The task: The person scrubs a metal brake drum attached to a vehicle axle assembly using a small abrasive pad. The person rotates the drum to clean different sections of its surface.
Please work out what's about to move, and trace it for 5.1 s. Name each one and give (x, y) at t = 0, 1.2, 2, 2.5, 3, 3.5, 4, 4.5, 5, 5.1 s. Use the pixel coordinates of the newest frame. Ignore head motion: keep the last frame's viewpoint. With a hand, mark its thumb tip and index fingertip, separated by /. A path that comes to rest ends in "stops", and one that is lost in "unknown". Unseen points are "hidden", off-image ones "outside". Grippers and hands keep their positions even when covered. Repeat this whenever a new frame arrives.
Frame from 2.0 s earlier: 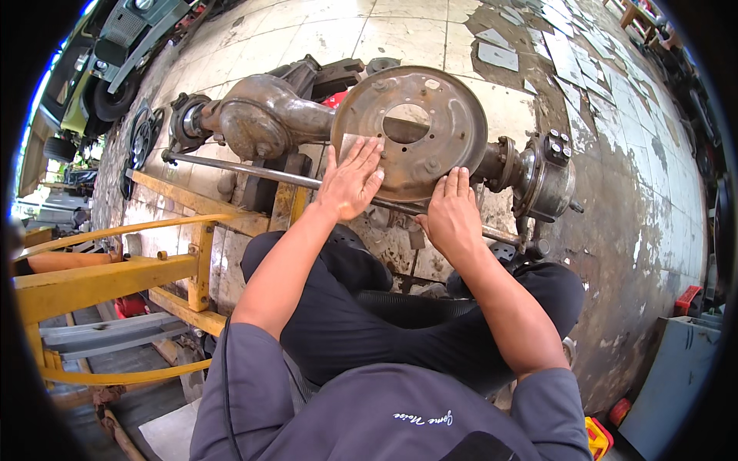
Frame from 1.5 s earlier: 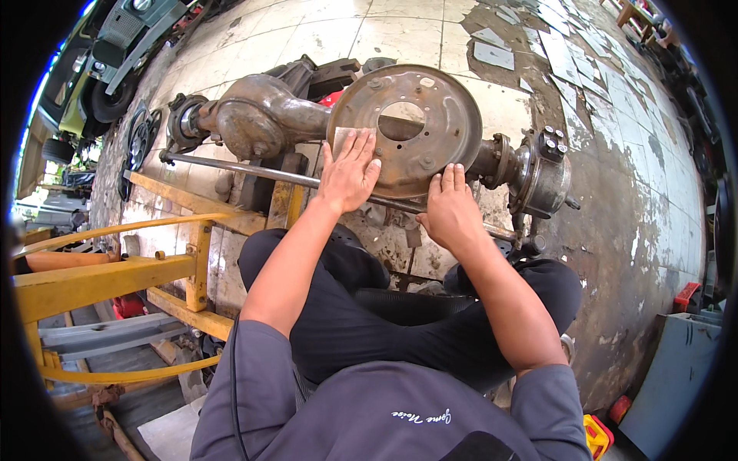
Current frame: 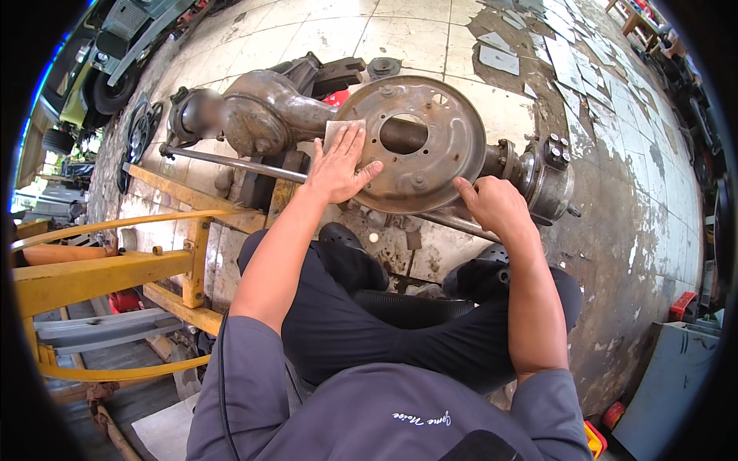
small abrasive pad: (345, 139) (332, 125) (334, 135) (335, 142) (334, 132) (339, 132) (344, 134) (342, 128) (343, 131) (343, 138)
right hand: (460, 185)/(481, 206) (457, 216)/(474, 217) (454, 220)/(469, 219) (445, 224)/(464, 224) (440, 228)/(457, 226) stops

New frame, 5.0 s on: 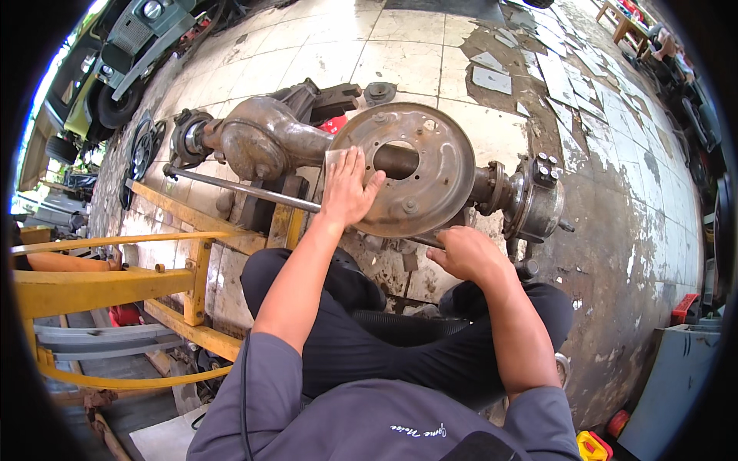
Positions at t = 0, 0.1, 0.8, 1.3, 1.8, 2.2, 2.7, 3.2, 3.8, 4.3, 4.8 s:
right hand: (431, 254)/(449, 253) (431, 254)/(449, 253) (426, 256)/(445, 260) (426, 256)/(444, 258) (425, 254)/(443, 254) (428, 256)/(443, 249) (448, 217)/(456, 208) (440, 242)/(437, 211) (447, 245)/(447, 215) (444, 245)/(445, 215) (441, 245)/(444, 215)

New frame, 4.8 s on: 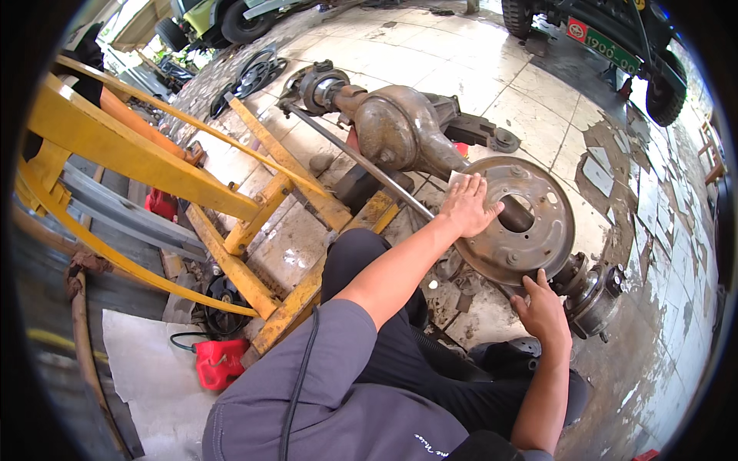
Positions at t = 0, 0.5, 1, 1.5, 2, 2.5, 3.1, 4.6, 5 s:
small abrasive pad: (460, 181) (459, 181) (462, 188) (460, 191) (458, 191) (458, 182) hidden (448, 182) (453, 194)
left hand: (503, 208)/(480, 179) (502, 209)/(479, 179) (500, 219)/(479, 186) (495, 223)/(478, 189) (492, 224)/(475, 189) (496, 205)/(474, 175) unknown
right hand: (517, 302)/(529, 278) (512, 303)/(526, 280) (514, 304)/(527, 279) (511, 304)/(526, 281) (508, 305)/(524, 283) (505, 304)/(523, 283) stops

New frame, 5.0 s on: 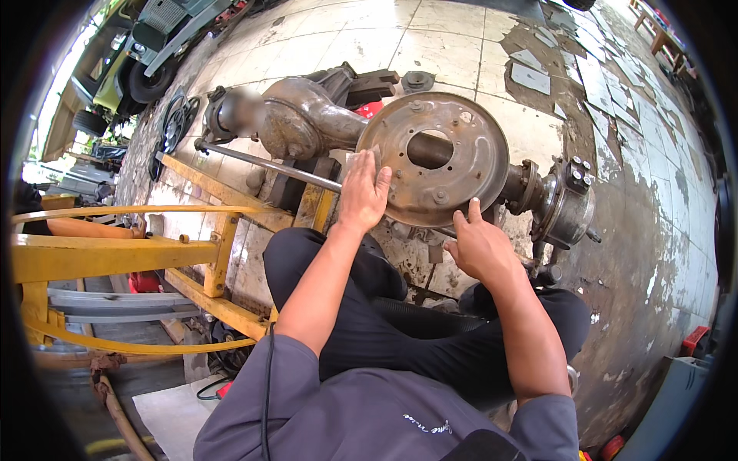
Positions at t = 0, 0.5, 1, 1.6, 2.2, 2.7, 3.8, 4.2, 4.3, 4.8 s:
small abrasive pad: (360, 159) (367, 136) (369, 135) (369, 141) (370, 130) (371, 132) (369, 145) (370, 145) (371, 137) (367, 133)
left hand: (389, 171)/(368, 151) (393, 142)/(375, 129) (392, 140)/(376, 127) (383, 146)/(377, 136) (384, 133)/(378, 126) (384, 139)/(379, 133) (387, 146)/(380, 136) (386, 148)/(380, 141) (385, 140)/(379, 135) (384, 135)/(378, 129)

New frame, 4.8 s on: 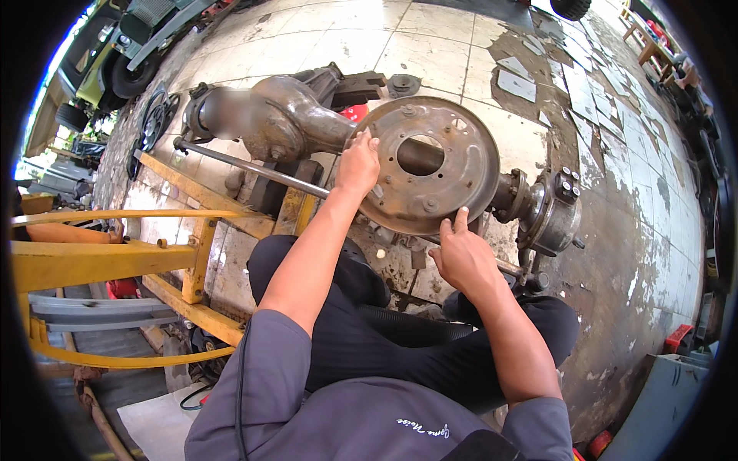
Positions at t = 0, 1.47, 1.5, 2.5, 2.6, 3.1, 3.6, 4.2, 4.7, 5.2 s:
small abrasive pad: (359, 137) (373, 148) (368, 149) (366, 139) (368, 139) (368, 141) (372, 137) (368, 142) stops
left hand: (376, 140)/(369, 133) (391, 146)/(384, 140) (387, 149)/(381, 143) (394, 144)/(387, 131) (396, 151)/(390, 137) (396, 150)/(378, 134) (398, 147)/(377, 129) (392, 152)/(383, 133) (386, 149)/(374, 134) (382, 151)/(371, 138)

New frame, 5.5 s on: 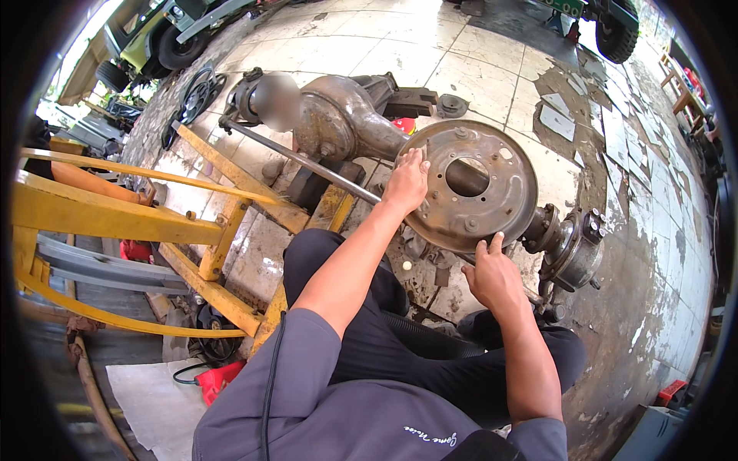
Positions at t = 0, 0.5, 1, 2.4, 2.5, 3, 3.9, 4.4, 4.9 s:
small abrasive pad: (414, 153) (391, 127) (419, 131) (445, 129) (442, 131) (441, 131) (429, 135) (427, 133) (418, 150)
left hand: (430, 165)/(420, 151) (387, 125)/(390, 126) (431, 129)/(430, 135) (443, 126)/(449, 130) (440, 126)/(448, 129) (435, 128)/(440, 131) (424, 127)/(428, 135) (422, 126)/(430, 133) (425, 160)/(416, 144)

